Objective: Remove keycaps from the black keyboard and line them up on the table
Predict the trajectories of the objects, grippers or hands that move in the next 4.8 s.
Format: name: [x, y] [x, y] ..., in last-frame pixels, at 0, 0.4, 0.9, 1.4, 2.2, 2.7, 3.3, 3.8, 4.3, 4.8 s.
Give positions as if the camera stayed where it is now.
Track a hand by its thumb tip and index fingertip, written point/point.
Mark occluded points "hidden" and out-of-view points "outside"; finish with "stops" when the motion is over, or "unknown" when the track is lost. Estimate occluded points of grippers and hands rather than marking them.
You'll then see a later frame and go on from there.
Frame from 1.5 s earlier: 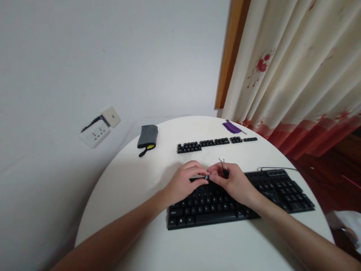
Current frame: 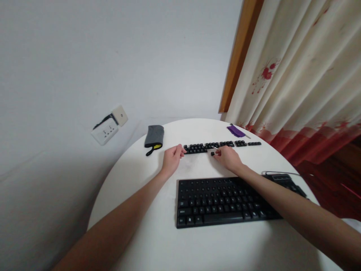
wire keycap puller: [218, 150] [214, 148] [214, 147] [221, 142] [212, 155] [234, 169] [238, 169] [237, 174] [231, 184] [231, 180]
left hand: [181, 144]/[185, 153] [182, 144]/[186, 154] [182, 145]/[186, 153] [181, 144]/[185, 153] [192, 157]/[190, 164] [192, 158]/[191, 164] [195, 163]/[198, 161] stops
right hand: [215, 156]/[216, 156] [213, 153]/[213, 154] [212, 153]/[212, 153] [218, 145]/[216, 150] [210, 156]/[208, 161] [227, 166]/[227, 175] [231, 165]/[232, 173] [230, 171]/[232, 180] [223, 185]/[228, 193] [225, 185]/[226, 189]

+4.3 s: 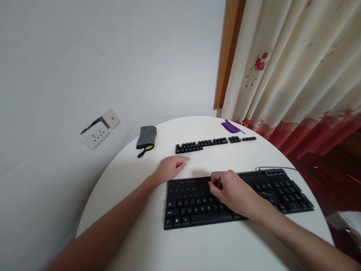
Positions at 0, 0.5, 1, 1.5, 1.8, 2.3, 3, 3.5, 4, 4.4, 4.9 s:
wire keycap puller: [219, 183] [220, 178] [224, 172] [215, 172] [215, 176] [211, 180] [209, 172] [210, 176] [213, 176] [214, 150] [211, 148]
black keycap: hidden hidden hidden [199, 173] [197, 174] [196, 176] [195, 170] [199, 173] [201, 172] [209, 151] [206, 150]
left hand: [185, 163]/[189, 160] [185, 163]/[189, 161] [185, 163]/[189, 161] [194, 166]/[198, 163] [199, 180]/[203, 173] [200, 185]/[201, 178] [198, 173]/[201, 169] [200, 177]/[196, 171] [185, 155]/[190, 167] [168, 144]/[172, 154] [168, 144]/[172, 154]
right hand: [211, 184]/[216, 193] [214, 184]/[215, 188] [216, 178]/[217, 181] [207, 167]/[208, 174] [205, 174]/[203, 178] [203, 178]/[201, 183] [209, 167]/[207, 173] [203, 179]/[200, 174] [204, 175]/[203, 174] [211, 153]/[211, 152] [209, 153]/[211, 152]

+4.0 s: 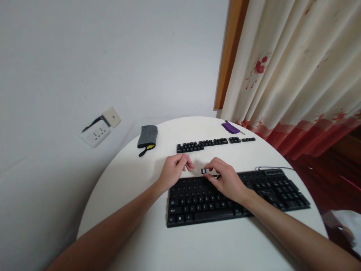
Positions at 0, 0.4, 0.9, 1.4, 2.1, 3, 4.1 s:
wire keycap puller: [215, 175] [215, 150] [211, 148] [211, 147] [209, 153] [200, 159] [239, 150]
black keycap: [204, 171] [210, 151] [207, 150] [207, 148] stops
left hand: [188, 155]/[192, 166] [170, 144]/[174, 154] [170, 144]/[174, 153] [170, 144]/[174, 154] [181, 151]/[185, 158] [189, 160]/[189, 163] [188, 160]/[189, 164]
right hand: [206, 174]/[205, 173] [211, 153]/[211, 153] [209, 153]/[211, 152] [208, 151]/[210, 152] [207, 155]/[207, 156] [203, 160]/[197, 155] [238, 138]/[230, 143]

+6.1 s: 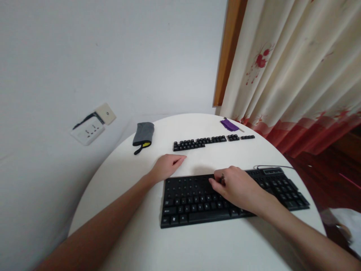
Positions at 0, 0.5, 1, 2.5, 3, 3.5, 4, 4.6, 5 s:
wire keycap puller: [222, 181] [225, 176] [227, 165] [214, 175] [217, 172] [210, 175] [214, 166] [213, 146] [213, 144]
black keycap: hidden hidden [209, 171] [199, 172] [196, 165] [200, 171] [204, 164] [209, 148] [209, 146]
left hand: [184, 159]/[187, 159] [184, 159]/[187, 159] [189, 162]/[193, 159] [200, 174]/[202, 170] [196, 167]/[196, 164] [200, 175]/[198, 170] [189, 156]/[192, 162] [167, 142]/[172, 147] [168, 142]/[173, 147]
right hand: [211, 180]/[223, 190] [218, 180]/[221, 183] [216, 158]/[219, 168] [210, 164]/[209, 175] [216, 161]/[213, 172] [204, 176]/[198, 171] [207, 167]/[207, 166] [211, 150]/[212, 149] [210, 148]/[212, 149]

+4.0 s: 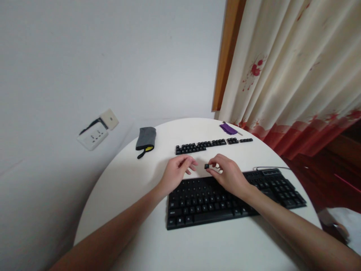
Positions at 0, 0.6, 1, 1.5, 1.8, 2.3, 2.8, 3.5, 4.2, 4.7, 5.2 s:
wire keycap puller: [216, 168] [214, 149] [214, 147] [213, 147] [214, 147] [239, 161] [235, 174] [232, 175] [237, 168] [226, 180] [223, 181]
black keycap: [207, 166] [210, 151] [210, 149] stops
black keycap: hidden hidden hidden hidden hidden hidden hidden hidden [222, 175] [209, 180] [205, 181]
left hand: [193, 159]/[196, 164] [170, 145]/[175, 151] [171, 146]/[176, 151] [172, 146]/[177, 151] [173, 146]/[178, 151] [173, 147]/[177, 152] [174, 147]/[178, 152] [174, 148]/[178, 153] [175, 149]/[179, 154] [209, 186]/[211, 172] [207, 188]/[210, 180]
right hand: [209, 169]/[210, 168] [212, 153]/[213, 152] [211, 151]/[213, 152] [210, 150]/[211, 151] [211, 149]/[212, 151] [237, 148]/[231, 158] [224, 168]/[231, 182] [223, 173]/[229, 184] [227, 159]/[229, 170] [215, 179]/[213, 180] [212, 180]/[208, 182]

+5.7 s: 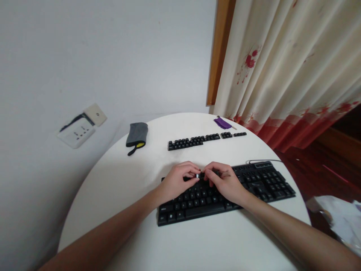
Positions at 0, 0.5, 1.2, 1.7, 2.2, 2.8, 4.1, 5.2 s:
wire keycap puller: [215, 173] [217, 168] [212, 180] [218, 168] [211, 146] [209, 142] [209, 141] [230, 168]
black keycap: [198, 175] [197, 172] [200, 179] [207, 166] [209, 150] [207, 144] stops
left hand: [198, 179]/[201, 178] [197, 175]/[199, 171] [199, 182]/[199, 178] [189, 160]/[195, 166] [189, 160]/[194, 170] [190, 161]/[195, 172] [190, 162]/[195, 173] [192, 164]/[197, 174]
right hand: [205, 170]/[204, 177] [215, 162]/[208, 167] [204, 182]/[200, 179] [210, 168]/[209, 167] [211, 151]/[212, 151] [209, 146]/[211, 148] [208, 144]/[210, 146] [221, 167]/[229, 177]

